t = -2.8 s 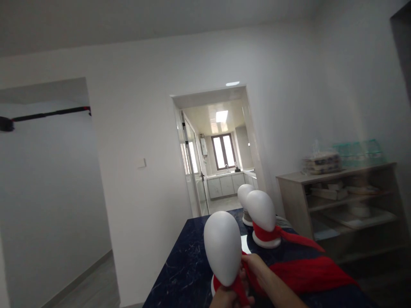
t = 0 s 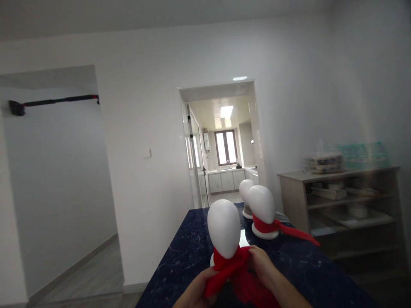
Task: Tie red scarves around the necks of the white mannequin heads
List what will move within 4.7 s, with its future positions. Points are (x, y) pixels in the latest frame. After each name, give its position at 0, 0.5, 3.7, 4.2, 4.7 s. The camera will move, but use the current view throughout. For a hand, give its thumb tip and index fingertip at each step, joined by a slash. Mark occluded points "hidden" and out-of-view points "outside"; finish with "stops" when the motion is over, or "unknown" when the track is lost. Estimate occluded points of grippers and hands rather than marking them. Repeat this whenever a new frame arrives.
white mannequin head: (224, 233) (224, 233) (220, 237) (255, 223) (283, 223)
red scarf: (234, 270) (227, 269) (270, 258) (277, 248) (307, 252)
left hand: (221, 278)/(223, 268) (198, 277)/(203, 257) (221, 259)/(219, 243) (272, 246)/(254, 223) (301, 244)/(274, 223)

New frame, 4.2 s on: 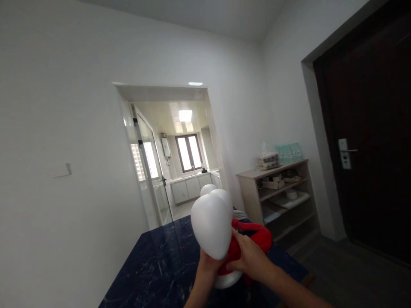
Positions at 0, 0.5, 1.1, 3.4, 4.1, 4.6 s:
white mannequin head: (213, 233) (239, 225) (232, 219) (241, 232) (217, 245) (172, 245)
red scarf: (235, 252) (259, 247) hidden (246, 255) (217, 276) (186, 259)
left hand: (230, 252)/(214, 232) (253, 241)/(232, 226) (247, 236)/(227, 223) (196, 285)/(196, 291) (205, 287)/(201, 253) (175, 263)/(167, 252)
right hand: (230, 271)/(229, 227) (264, 257)/(259, 225) unknown

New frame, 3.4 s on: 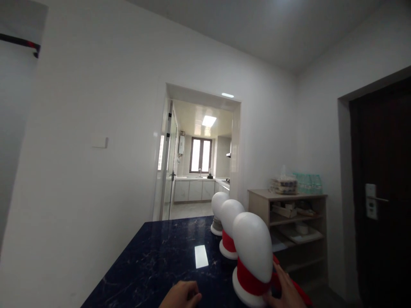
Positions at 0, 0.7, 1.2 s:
white mannequin head: (252, 253) (225, 259) (179, 243)
red scarf: (254, 281) (222, 295) (191, 264)
left hand: (199, 297)/(198, 304) (212, 303)/(211, 262) (182, 264)/(174, 249)
right hand: (267, 295)/(267, 264) (230, 289)/(231, 265) (190, 271)/(189, 248)

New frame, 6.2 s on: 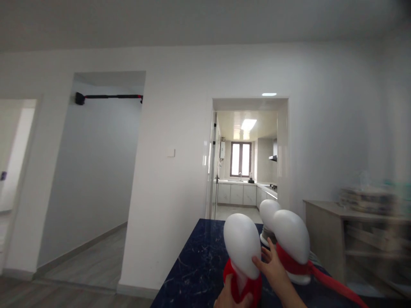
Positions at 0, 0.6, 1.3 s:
white mannequin head: (243, 251) (240, 252) (234, 248)
red scarf: (243, 289) (224, 271) (211, 281)
left hand: (244, 295)/(231, 276) (231, 282)/(234, 266) (245, 275)/(230, 251)
right hand: (255, 258)/(268, 244) (248, 272)/(248, 252) (248, 292)/(243, 267)

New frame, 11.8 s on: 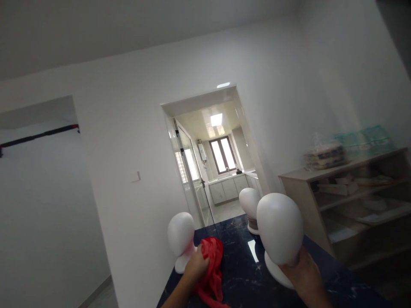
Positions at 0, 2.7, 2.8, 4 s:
white mannequin head: (281, 235) (169, 269) stops
white mannequin head: (250, 206) (250, 206) (250, 206) (244, 232)
red scarf: (209, 275) (215, 265) stops
gray scarf: (253, 223) (253, 223) (252, 225) (249, 253)
right hand: (280, 258)/(290, 244) (276, 244)/(272, 233) (274, 231)/(272, 222) (269, 241)/(265, 242)

